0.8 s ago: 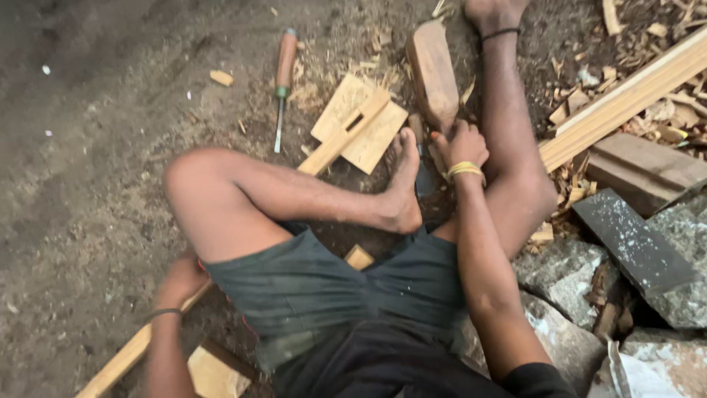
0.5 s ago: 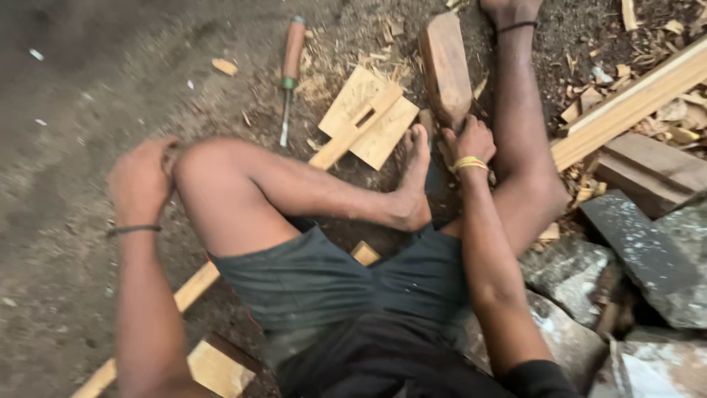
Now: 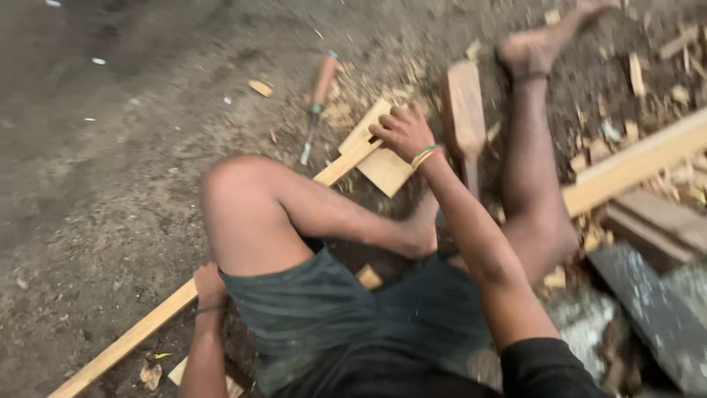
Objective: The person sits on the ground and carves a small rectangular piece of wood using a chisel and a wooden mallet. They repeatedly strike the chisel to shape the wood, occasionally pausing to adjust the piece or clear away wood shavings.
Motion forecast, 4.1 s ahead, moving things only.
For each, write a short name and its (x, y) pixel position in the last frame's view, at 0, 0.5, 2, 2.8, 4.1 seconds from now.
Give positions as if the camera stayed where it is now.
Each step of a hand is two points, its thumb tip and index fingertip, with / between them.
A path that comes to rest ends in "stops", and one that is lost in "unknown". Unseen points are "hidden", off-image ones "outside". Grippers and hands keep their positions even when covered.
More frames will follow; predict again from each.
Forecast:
long wooden strip with a slot: (188, 293) (188, 301) (223, 305) stops
chisel with wooden handle: (317, 107) (317, 107) (317, 107) (325, 99) (405, 108)
wooden mallet: (467, 119) (467, 119) (479, 134) (454, 122) (454, 117)
left hand: (237, 264)/(229, 263) (238, 258)/(230, 264) (230, 112)/(222, 113) (333, 113)/(319, 97) (424, 143)/(409, 114)
right hand: (383, 142)/(373, 127) (390, 126)/(381, 115) (468, 180)/(484, 182) (440, 179)/(453, 182) (437, 179)/(449, 173)

